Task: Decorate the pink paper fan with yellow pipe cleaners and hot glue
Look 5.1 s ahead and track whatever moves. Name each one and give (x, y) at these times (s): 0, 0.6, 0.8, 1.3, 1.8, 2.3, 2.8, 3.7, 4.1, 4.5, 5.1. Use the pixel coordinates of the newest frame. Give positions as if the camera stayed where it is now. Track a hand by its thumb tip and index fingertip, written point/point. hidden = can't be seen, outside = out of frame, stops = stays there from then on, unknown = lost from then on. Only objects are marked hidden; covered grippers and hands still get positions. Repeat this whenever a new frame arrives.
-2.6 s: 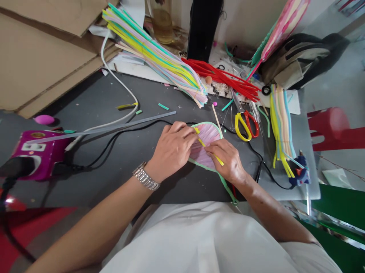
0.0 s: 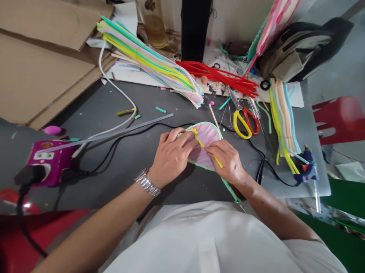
yellow pipe cleaner: (209, 153) (212, 154) (211, 154) (211, 152) (212, 149) (214, 145) (212, 143) (211, 142) (210, 141) (210, 137) (207, 133)
right hand: (210, 152)/(203, 153) (210, 151)/(204, 152) (210, 151)/(204, 153) (210, 151)/(205, 153) (210, 147)/(207, 152) (209, 143)/(207, 147) (208, 143)/(205, 148) (207, 143)/(205, 148) (207, 142)/(205, 147) (206, 138)/(203, 142) (202, 135)/(201, 139)

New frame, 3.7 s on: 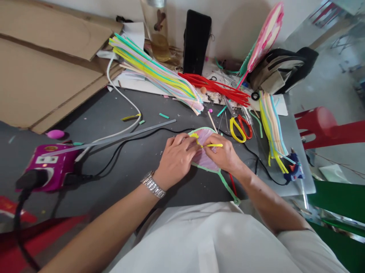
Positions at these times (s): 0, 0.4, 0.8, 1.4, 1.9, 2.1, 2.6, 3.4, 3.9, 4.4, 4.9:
yellow pipe cleaner: (211, 145) (210, 144) (210, 140) (207, 137) (208, 136) (207, 136) (208, 136) (206, 132) stops
right hand: (208, 146)/(206, 151) (207, 145)/(206, 150) (206, 142)/(204, 146) (202, 139)/(202, 143) (200, 139)/(201, 141) (200, 139)/(200, 141) (201, 139)/(202, 141) stops

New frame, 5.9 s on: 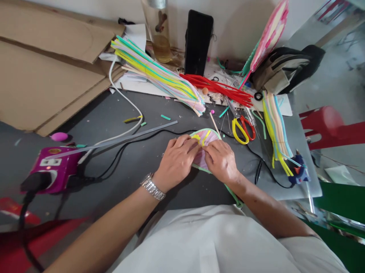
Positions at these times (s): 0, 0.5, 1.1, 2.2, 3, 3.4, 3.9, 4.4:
left hand: (197, 153)/(203, 147) (198, 153)/(202, 148) (180, 148)/(190, 143) (176, 185)/(183, 178) (192, 158)/(203, 151) (196, 157)/(203, 149) (198, 157)/(202, 151) (196, 155)/(202, 152)
right hand: (207, 150)/(203, 153) (207, 152)/(203, 153) (225, 175)/(221, 172) (231, 180)/(228, 179) (235, 192)/(232, 191) (233, 192)/(232, 191) (233, 190)/(230, 190) (234, 178)/(231, 178)

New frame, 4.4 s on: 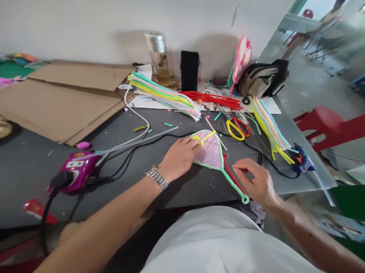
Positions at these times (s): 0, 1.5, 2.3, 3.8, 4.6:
yellow pipe cleaner: (208, 136) (201, 133) (201, 130) (203, 133) (203, 133)
left hand: (197, 153)/(202, 150) (194, 153)/(202, 148) (194, 153)/(203, 149) (192, 152)/(201, 148) (179, 161)/(190, 154)
right hand: (234, 168)/(232, 168) (202, 138)/(204, 139) (201, 136)/(204, 137) (207, 130)/(205, 131) (209, 132)/(208, 133)

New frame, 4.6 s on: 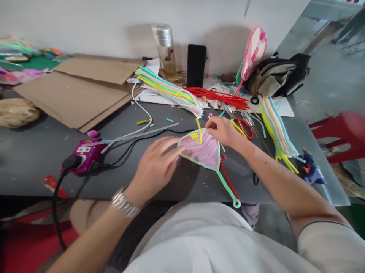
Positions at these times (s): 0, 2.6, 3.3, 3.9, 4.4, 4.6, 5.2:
scissors with red and yellow handles: (241, 124) (247, 125) (234, 155) (231, 154) (229, 153) stops
left hand: (173, 157)/(185, 152) (189, 134)/(189, 128) (198, 130)/(198, 136) stops
right hand: (208, 131)/(208, 132) (247, 132)/(247, 132) (239, 163)/(244, 160) (235, 162)/(242, 158) (232, 162)/(240, 156) (232, 162)/(241, 157) (231, 161)/(242, 159)

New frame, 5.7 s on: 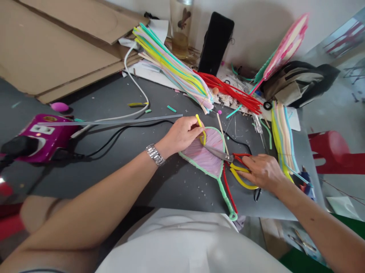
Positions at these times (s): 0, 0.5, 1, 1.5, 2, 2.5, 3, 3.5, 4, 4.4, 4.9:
yellow pipe cleaner: (202, 128) (192, 118) (174, 133) (154, 148) stops
scissors with red and yellow handles: (233, 159) (254, 147) (257, 141) (262, 141) (266, 140) (261, 140) (260, 137) (257, 136) (253, 138) (244, 128) hidden
left hand: (203, 129)/(202, 134) (195, 119)/(193, 123) (170, 143)/(174, 140) (195, 154)/(205, 150) (194, 154)/(205, 150) (191, 149)/(204, 143) (199, 154)/(205, 152) (159, 152)/(153, 159) (171, 162)/(170, 164) (163, 163)/(165, 165) (129, 152)/(134, 150)
right hand: (235, 171)/(244, 166) (253, 159)/(262, 159) (253, 145)/(261, 150) (260, 149)/(265, 153) (264, 150)/(268, 153) (259, 148)/(265, 152) (257, 145)/(265, 148) (255, 144)/(262, 147) (252, 144)/(259, 146) (243, 133)/(250, 135) unknown

